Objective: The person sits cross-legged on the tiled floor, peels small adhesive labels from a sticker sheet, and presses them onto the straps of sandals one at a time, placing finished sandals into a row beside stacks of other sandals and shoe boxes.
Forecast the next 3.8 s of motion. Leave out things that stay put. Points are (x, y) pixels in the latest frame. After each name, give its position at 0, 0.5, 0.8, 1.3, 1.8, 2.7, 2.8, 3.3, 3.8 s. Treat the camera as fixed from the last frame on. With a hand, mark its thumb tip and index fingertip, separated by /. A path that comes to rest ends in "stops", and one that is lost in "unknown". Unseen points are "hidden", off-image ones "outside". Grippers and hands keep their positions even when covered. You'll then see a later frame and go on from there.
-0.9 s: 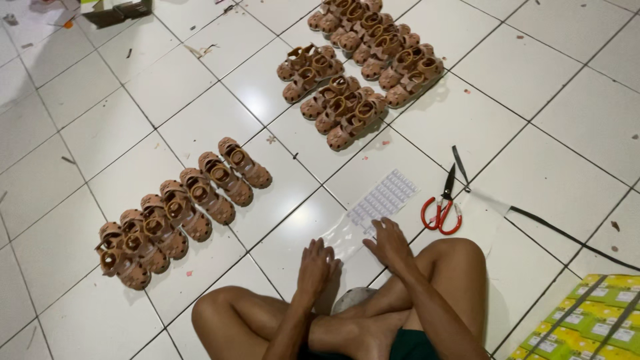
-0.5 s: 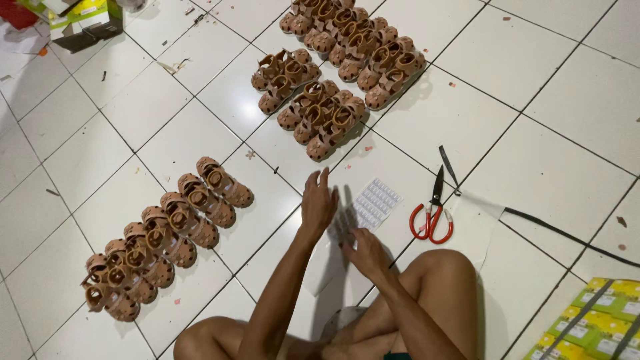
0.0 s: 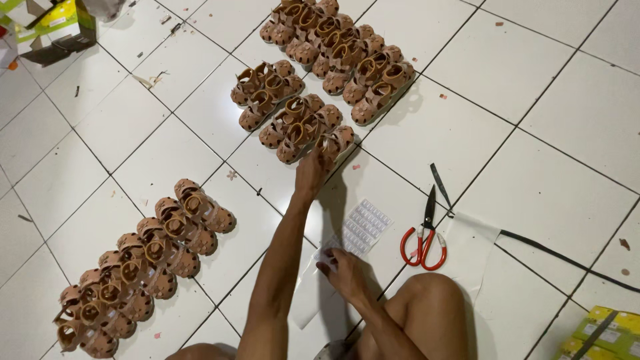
nested pair of brown sandals with white soles: (330, 153) (307, 223) (286, 244) (274, 255) (255, 237) (257, 234) (261, 232) (265, 215) (277, 233)
left hand: (328, 156)/(324, 154) (287, 218)/(302, 201) (274, 240)/(295, 210) (268, 247)/(288, 212) (252, 227)/(269, 201) (255, 223)/(262, 199) (258, 225)/(267, 196) (275, 197)/(275, 201) (294, 224)/(281, 213)
right hand: (321, 264)/(326, 253) (335, 242)/(336, 236) (337, 232)/(342, 227) (340, 231)/(346, 225) (344, 232)/(348, 228) (343, 232)/(348, 227) (343, 232)/(348, 228) (351, 228)/(353, 221) (365, 233)/(366, 223)

